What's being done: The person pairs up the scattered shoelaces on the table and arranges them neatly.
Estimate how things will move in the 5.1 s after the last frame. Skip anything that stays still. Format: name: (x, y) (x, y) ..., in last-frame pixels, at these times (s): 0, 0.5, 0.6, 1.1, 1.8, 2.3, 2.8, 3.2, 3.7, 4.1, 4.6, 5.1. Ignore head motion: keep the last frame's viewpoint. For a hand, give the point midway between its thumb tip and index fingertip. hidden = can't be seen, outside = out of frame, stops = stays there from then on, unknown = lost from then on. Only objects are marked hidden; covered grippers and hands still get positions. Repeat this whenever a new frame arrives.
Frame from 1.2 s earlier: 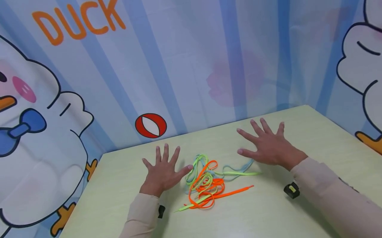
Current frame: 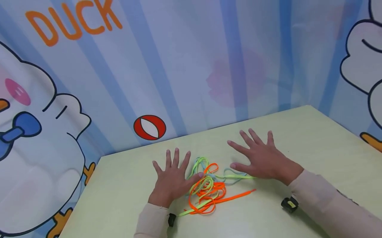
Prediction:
orange shoelace: (208, 169) (208, 169) (208, 169) (208, 169) (208, 169) (214, 171) (219, 174) (220, 175) (221, 180) (221, 179) (220, 172) (215, 164)

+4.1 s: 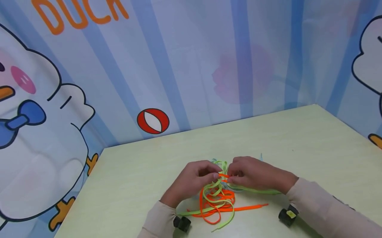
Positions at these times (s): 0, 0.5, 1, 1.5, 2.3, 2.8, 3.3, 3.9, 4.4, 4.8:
orange shoelace: (224, 175) (223, 168) (218, 161) (215, 156) (216, 148) (217, 145) (218, 143) stops
left hand: (217, 169) (214, 165) (204, 158) (192, 151) (183, 147) (180, 146) (176, 147) (170, 147) stops
right hand: (226, 178) (228, 167) (230, 158) (232, 153) (241, 143) (246, 137) (252, 133) (253, 132) (256, 130) (258, 128)

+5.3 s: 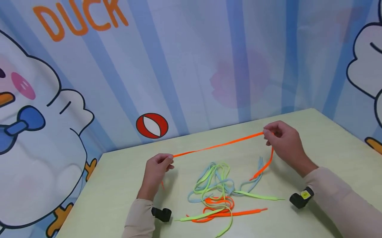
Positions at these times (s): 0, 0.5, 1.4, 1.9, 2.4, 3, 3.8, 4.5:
orange shoelace: (221, 145) (223, 142) (217, 140) (216, 141) (216, 147) (216, 145) (216, 153) (216, 151)
left hand: (174, 153) (173, 150) (159, 147) (154, 148) (155, 148) (154, 149) (151, 150) (150, 150)
right hand: (257, 129) (260, 129) (263, 125) (266, 125) (268, 130) (264, 133) (269, 141) (266, 144)

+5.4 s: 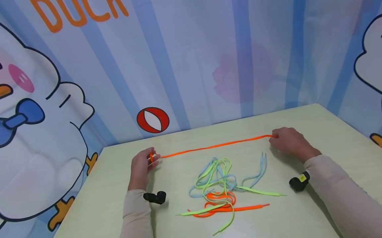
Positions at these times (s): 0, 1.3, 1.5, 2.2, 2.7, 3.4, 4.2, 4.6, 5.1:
orange shoelace: (221, 198) (221, 198) (221, 198) (221, 198) (221, 198) (221, 198) (221, 198) (224, 196) (223, 172)
left hand: (154, 146) (162, 148) (170, 147) (194, 161) (204, 168) (213, 176) (221, 198) (218, 185) (216, 169)
right hand: (266, 140) (260, 137) (257, 140) (244, 154) (234, 162) (229, 168) (228, 182) (229, 180) (225, 182)

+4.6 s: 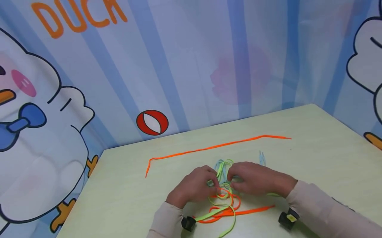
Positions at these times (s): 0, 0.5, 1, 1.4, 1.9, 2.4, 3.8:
orange shoelace: (222, 195) (221, 172) (220, 164) (221, 160) (226, 155) (226, 154) (224, 146)
left hand: (216, 185) (215, 169) (209, 162) (202, 160) (196, 157) (192, 158) (186, 154)
right hand: (227, 179) (223, 181) (225, 165) (232, 155) (240, 150) (247, 146) (248, 141)

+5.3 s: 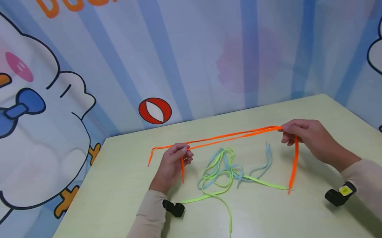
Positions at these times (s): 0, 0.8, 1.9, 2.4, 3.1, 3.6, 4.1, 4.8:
orange shoelace: (241, 137) (233, 138) (228, 143) (227, 140) (228, 140) (227, 137) stops
left hand: (188, 146) (178, 146) (168, 149) (166, 148) (163, 149) (163, 147) (162, 146) (158, 147)
right hand: (274, 130) (275, 130) (278, 129) (280, 129) (288, 128) (287, 124) (287, 125) (282, 123)

